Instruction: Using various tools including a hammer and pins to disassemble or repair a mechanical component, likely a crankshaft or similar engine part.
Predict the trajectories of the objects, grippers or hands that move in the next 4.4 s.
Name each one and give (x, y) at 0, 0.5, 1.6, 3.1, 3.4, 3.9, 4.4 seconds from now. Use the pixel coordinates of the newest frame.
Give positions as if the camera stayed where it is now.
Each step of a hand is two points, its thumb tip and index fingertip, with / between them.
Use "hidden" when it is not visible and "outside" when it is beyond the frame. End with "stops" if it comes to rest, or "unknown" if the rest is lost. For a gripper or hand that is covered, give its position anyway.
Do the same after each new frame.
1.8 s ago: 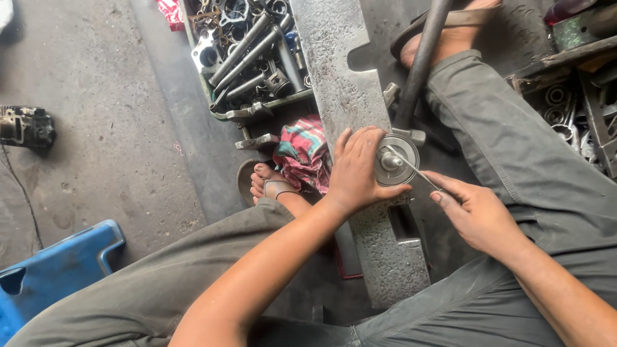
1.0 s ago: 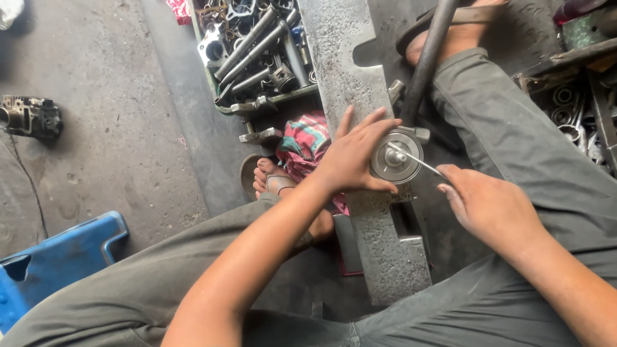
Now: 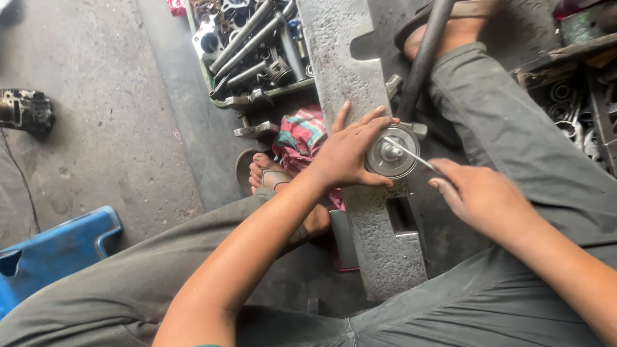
steel crankshaft with bearing and connecting rod: (392, 151) (391, 151) (386, 139) (384, 145) (391, 136) (397, 145) (395, 145)
green-handled screwdriver: (428, 166) (428, 161) (425, 149) (426, 144) (460, 163) (435, 172) (433, 169)
left hand: (392, 186)/(393, 118) (385, 188)/(397, 119) (385, 171)/(373, 107) (375, 178)/(385, 106) (414, 174)/(388, 112) (411, 176)/(395, 116) (419, 170)/(378, 119)
right hand: (435, 181)/(431, 167) (436, 176)/(431, 160) (434, 159)/(443, 147) (439, 158)/(447, 146) (469, 178)/(463, 167) (434, 180)/(437, 172) (429, 180)/(436, 177)

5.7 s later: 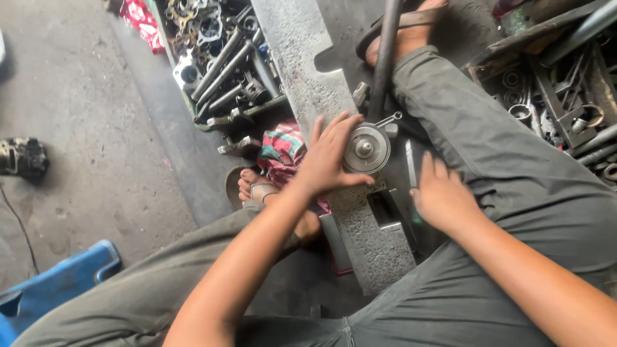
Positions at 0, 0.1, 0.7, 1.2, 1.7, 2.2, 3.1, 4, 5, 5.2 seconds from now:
green-handled screwdriver: (414, 183) (397, 198) stops
small hammer with dark handle: (413, 131) (413, 131) (417, 154) (388, 155) (399, 146) (379, 158) (375, 161) (396, 154) (380, 162) (394, 160)
left hand: (373, 183)/(357, 119) (380, 185)/(347, 124) (378, 187)/(358, 123) (356, 189)/(362, 131) (355, 187)/(359, 129) (358, 186)/(360, 129) (357, 184)/(359, 129) (372, 188)/(359, 128) (356, 185)/(369, 128) (357, 184)/(369, 127)
right hand: (412, 190)/(428, 163) (404, 189)/(412, 170) (419, 163)/(427, 165) (409, 179)/(409, 145) (410, 167)/(412, 144) (397, 169)/(392, 149) (392, 171)/(387, 156) (398, 161)/(400, 141) (394, 171)/(387, 151) (395, 168)/(392, 146)

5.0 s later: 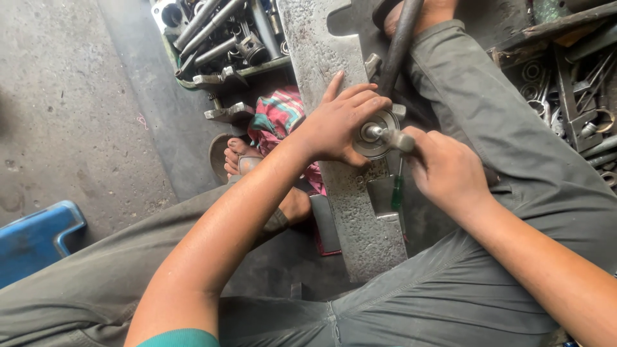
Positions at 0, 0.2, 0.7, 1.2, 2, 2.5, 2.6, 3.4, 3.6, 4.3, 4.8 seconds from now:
steel crankshaft with bearing and connecting rod: (374, 133) (376, 132) (378, 135) (376, 135) (370, 136) (372, 134) (371, 134) (359, 141) (375, 132) (375, 99) (401, 116)
small hammer with dark handle: (401, 143) (419, 142) (431, 128) (409, 145) (410, 133) (405, 142) (416, 133) (435, 175) (441, 188) stops
left hand: (364, 164)/(387, 102) (365, 163)/(388, 101) (369, 171)/(384, 102) (363, 164)/(385, 101) (360, 167)/(377, 100) (352, 165)/(387, 103) (352, 165)/(388, 104) (309, 129)/(305, 120) (345, 146)/(337, 123) (353, 103)/(342, 103) (375, 137)/(373, 116)
right hand: (411, 154)/(408, 130) (413, 150)/(415, 126) (425, 139)/(428, 117) (409, 154)/(411, 131) (409, 150)/(411, 125) (411, 153)/(410, 130) (412, 149)/(415, 128) (357, 143)/(371, 96) (373, 108)/(389, 86) (428, 119)/(410, 92) (411, 82)/(384, 81)

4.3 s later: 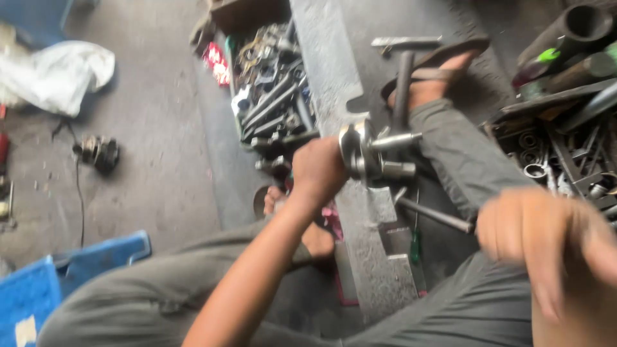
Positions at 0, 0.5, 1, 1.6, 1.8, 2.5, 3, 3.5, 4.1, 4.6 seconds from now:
steel crankshaft with bearing and connecting rod: (366, 150) (390, 165) (368, 182) (381, 186) (388, 189) (388, 189) (378, 187) (384, 181) (376, 183) (374, 174)
pink and green checked cloth: (326, 214) (326, 214) (307, 174) (381, 145) (395, 141) (343, 234) (375, 164) (368, 161) (361, 166) (352, 176)
left hand: (353, 155)/(347, 155) (375, 183)/(374, 168) (314, 201)/(319, 178) (372, 135)/(374, 113) (376, 153)/(380, 139) (373, 175)/(367, 159) (379, 158)/(377, 151) (369, 155)/(360, 150) (357, 164)/(346, 159) (361, 179)/(348, 175)
right hand: (405, 163)/(397, 148) (395, 141)/(380, 143) (357, 185)/(376, 158) (394, 133)/(393, 104) (405, 151)/(396, 124) (346, 209)/(331, 205) (398, 166)/(389, 158) (399, 186)/(402, 166) (394, 188)/(395, 171) (391, 181)/(388, 180)

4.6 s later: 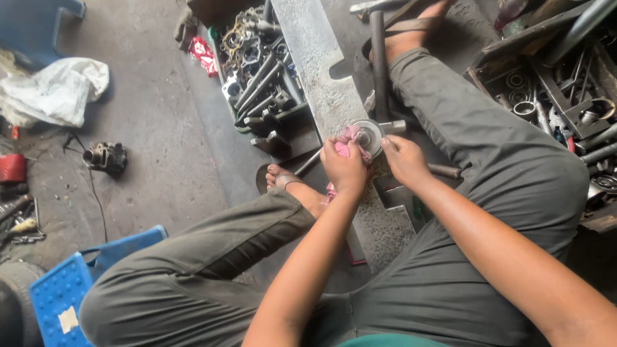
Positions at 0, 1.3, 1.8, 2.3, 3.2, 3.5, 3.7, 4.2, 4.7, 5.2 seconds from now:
steel crankshaft with bearing and connecting rod: (365, 139) (370, 145) (370, 145) (374, 144) (368, 150) stops
small hammer with dark handle: (442, 170) hidden (398, 169) (407, 173) (381, 133) (383, 150) (379, 149) (374, 148) stops
pink and green checked cloth: (345, 145) (394, 116) (375, 250) (377, 234) stops
left hand: (352, 143)/(339, 142) (370, 135)/(369, 136) (355, 212)/(355, 200) (383, 174)/(352, 135) (371, 178)/(353, 129) (371, 177)/(352, 128) (372, 178)/(353, 128) (373, 175)/(354, 127) stops
right hand: (382, 143)/(380, 144) (388, 149)/(375, 136) (405, 183)/(412, 174) (409, 188)/(416, 182) (395, 154)/(403, 126) (397, 168)/(403, 143) (392, 171)/(395, 142) (384, 168)/(382, 137) stops

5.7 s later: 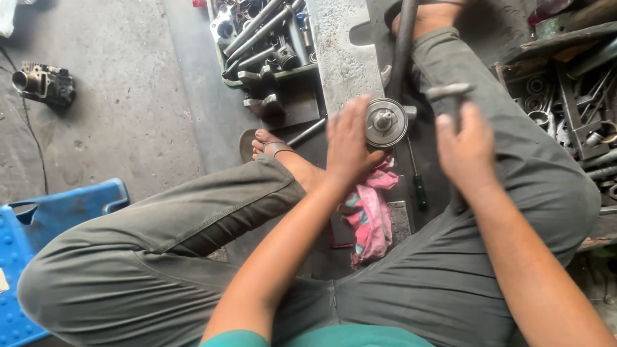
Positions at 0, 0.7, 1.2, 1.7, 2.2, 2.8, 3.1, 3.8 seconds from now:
small hammer with dark handle: (451, 97) (434, 167) (434, 167) (434, 167) (434, 167) (434, 167) (434, 167) (400, 131)
pink and green checked cloth: (371, 210) (396, 99) (352, 195) (382, 105) (392, 97) (314, 201) (320, 199) (320, 199)
steel punch: hidden hidden hidden hidden hidden (591, 153) (541, 114) (400, 4)
left hand: (384, 155)/(367, 100) (388, 39)/(394, 29) (363, 164)/(354, 144) (433, 175)/(416, 127) (466, 35)/(472, 30) (366, 198)/(358, 134) (418, 103)/outside outside/(414, 32)
right hand: (437, 121)/(451, 115) (421, 88)/(419, 71) (354, 175)/(342, 172) (419, 127)/(425, 99) (568, 115)/(497, 114) (603, 61)/(585, 57) unknown

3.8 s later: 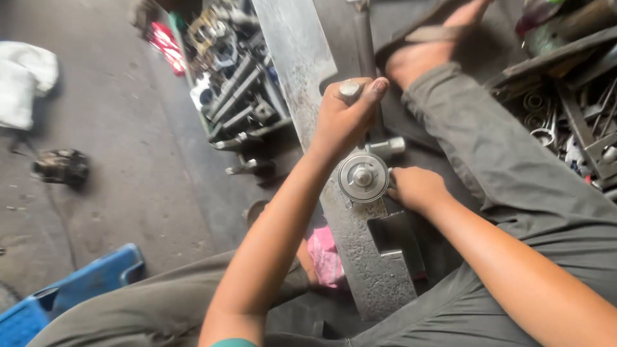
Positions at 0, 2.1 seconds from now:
small hammer with dark handle: (392, 181) (386, 82)
steel punch: (350, 93) (368, 113)
left hand: (381, 84)/(371, 114) (395, 119)/(369, 138)
right hand: (388, 192)/(395, 182) (433, 113)/(430, 91)

